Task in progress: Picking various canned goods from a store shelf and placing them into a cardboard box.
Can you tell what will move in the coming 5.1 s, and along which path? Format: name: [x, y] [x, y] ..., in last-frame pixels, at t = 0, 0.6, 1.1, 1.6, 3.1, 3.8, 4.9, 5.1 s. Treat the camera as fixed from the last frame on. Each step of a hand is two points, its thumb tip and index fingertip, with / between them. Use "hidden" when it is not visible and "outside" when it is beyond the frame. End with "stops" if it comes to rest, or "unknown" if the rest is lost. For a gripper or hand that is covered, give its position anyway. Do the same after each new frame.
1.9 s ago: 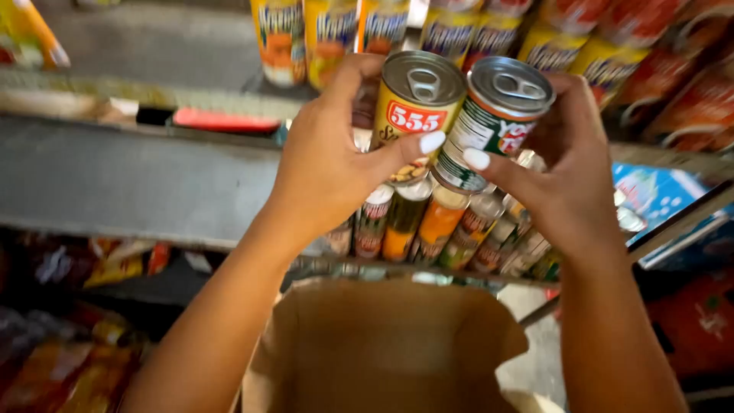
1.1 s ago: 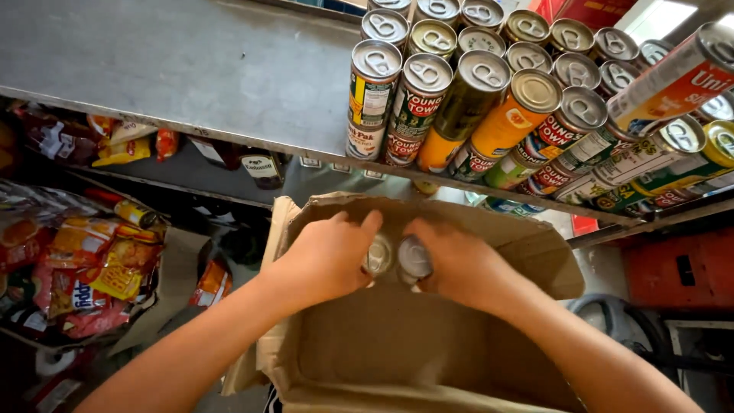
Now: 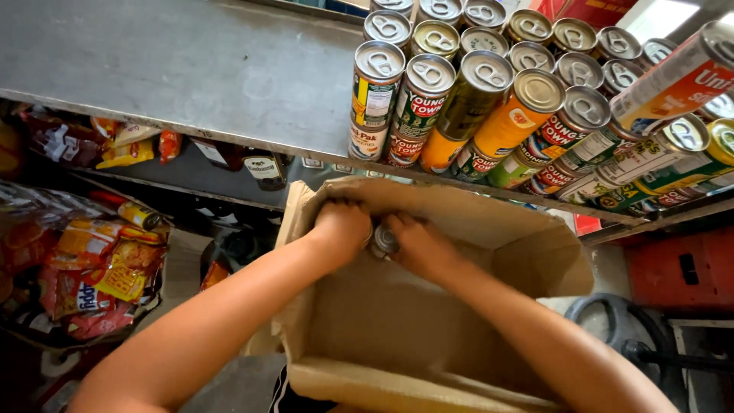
green-label sardines can: [384, 241] [388, 224] [392, 226] [395, 235] stops
left hand: [354, 231]/[353, 214] [362, 224]/[355, 215] [354, 212]/[355, 205] [374, 271]/[368, 241] outside unknown
right hand: [391, 256]/[385, 221] [392, 239]/[390, 206] [409, 227]/[408, 204] [424, 228]/[419, 201] outside unknown

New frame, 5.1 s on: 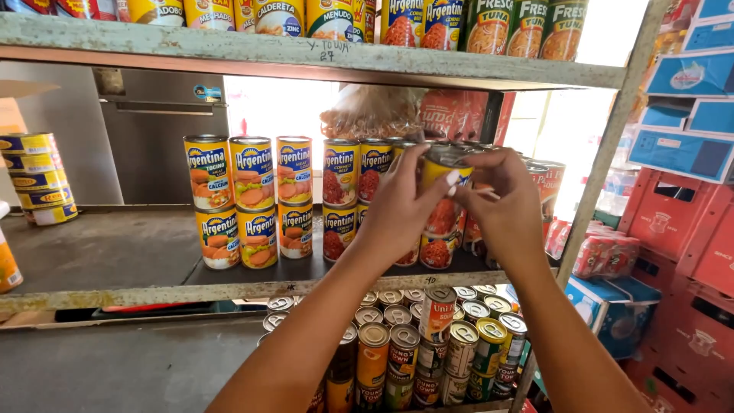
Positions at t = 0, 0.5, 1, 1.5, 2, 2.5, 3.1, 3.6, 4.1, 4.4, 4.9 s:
yellow Argentina corned beef can: [444, 193] [387, 291] [337, 390] outside outside outside outside outside stops
left hand: [453, 178]/[431, 149] [390, 271]/[376, 243] [344, 384]/[333, 346] outside outside outside outside outside [364, 385]/[362, 362] [391, 270]/[390, 240] [419, 172]/[394, 141]
right hand: [454, 187]/[471, 163] [396, 287]/[405, 251] [341, 401]/[342, 345] outside outside outside outside outside [383, 362]/[367, 340] [441, 237]/[441, 216] [427, 167]/[453, 140]

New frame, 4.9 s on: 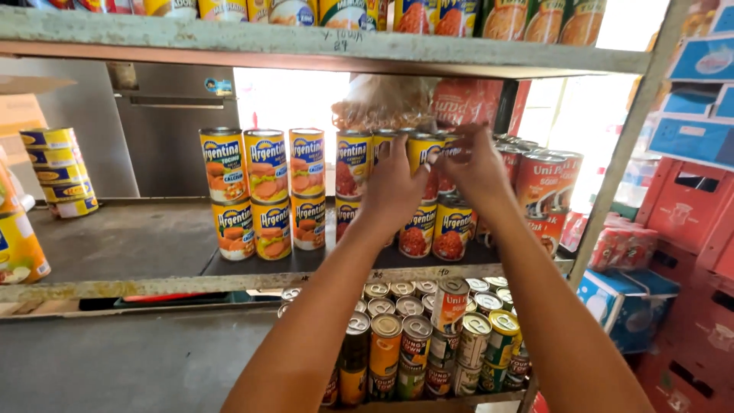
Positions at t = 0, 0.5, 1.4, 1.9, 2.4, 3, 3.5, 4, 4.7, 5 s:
yellow Argentina corned beef can: [424, 164] [423, 159] [423, 206] [384, 296] [344, 379] outside outside outside outside outside
left hand: [427, 163]/[402, 133] [419, 169]/[403, 139] [422, 198]/[400, 163] [377, 289]/[364, 252] [340, 373]/[329, 327] outside/[300, 411] outside outside outside outside
right hand: [434, 158]/[461, 130] [418, 164]/[444, 136] [425, 203]/[442, 167] [392, 303]/[396, 254] [350, 393]/[356, 334] outside/[317, 409] outside outside outside outside

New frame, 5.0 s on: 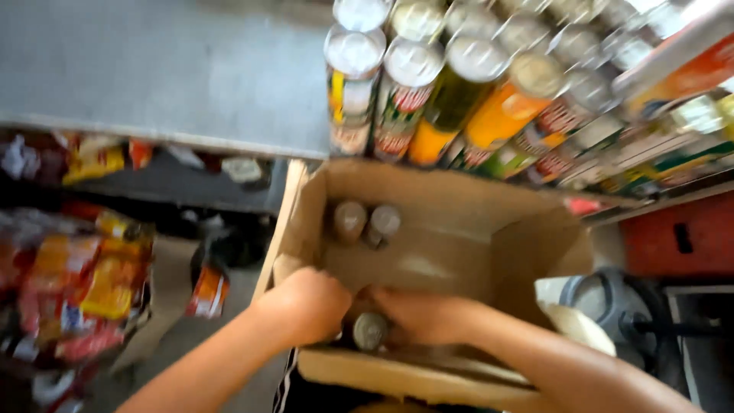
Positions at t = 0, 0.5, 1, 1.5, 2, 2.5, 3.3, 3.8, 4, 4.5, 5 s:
yellow Argentina corned beef can: [368, 329] hidden hidden hidden hidden hidden [392, 335] [393, 340] [381, 337] [372, 335] [371, 335]
yellow Argentina corned beef can: outside outside outside outside outside outside [457, 275] [437, 309] [430, 319] [410, 334] [415, 336]
left hand: [332, 325]/[322, 319] [355, 273]/[349, 262] outside unknown
right hand: [380, 350]/[357, 307] [407, 311]/[380, 251] outside outside outside outside [451, 303]/[464, 232] [446, 334]/[433, 280] [441, 342]/[423, 297] [429, 354]/[402, 309] [433, 356]/[399, 317]

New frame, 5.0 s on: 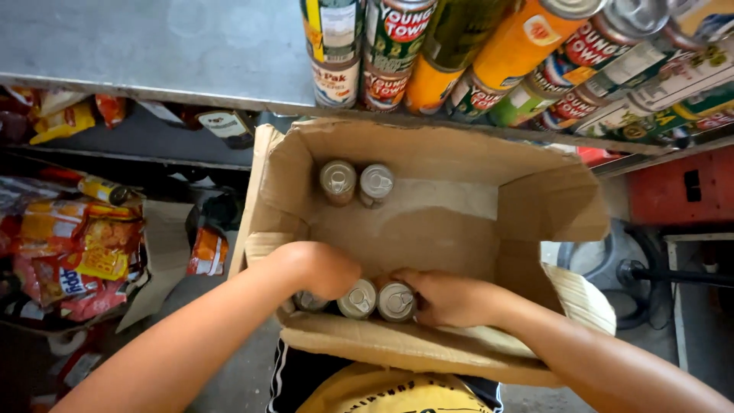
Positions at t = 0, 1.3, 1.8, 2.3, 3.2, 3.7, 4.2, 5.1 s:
yellow Argentina corned beef can: hidden hidden hidden hidden hidden [446, 247] [434, 262] [429, 295]
left hand: [335, 290]/[328, 292] [389, 215]/[387, 208] unknown
right hand: [418, 320]/[384, 281] [447, 212]/[436, 190] unknown

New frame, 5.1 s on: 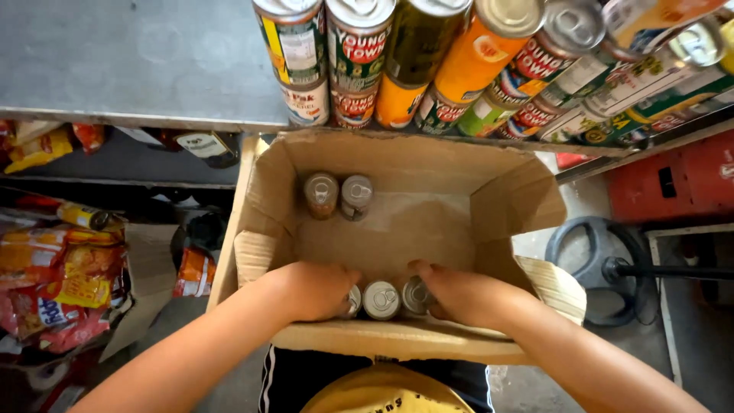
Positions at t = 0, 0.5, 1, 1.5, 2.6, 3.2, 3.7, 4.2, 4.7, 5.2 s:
yellow Argentina corned beef can: [417, 295] [422, 313] [422, 313] [422, 313] [422, 313] [422, 313] [428, 303] [427, 301] [423, 303] hidden
yellow Argentina corned beef can: hidden hidden hidden hidden hidden [653, 120] [488, 260] [459, 288] [454, 292] [454, 310]
left hand: [346, 307]/[348, 283] [349, 298]/[352, 269] [383, 216]/[377, 196] unknown
right hand: [433, 311]/[412, 265] [419, 305]/[410, 265] unknown

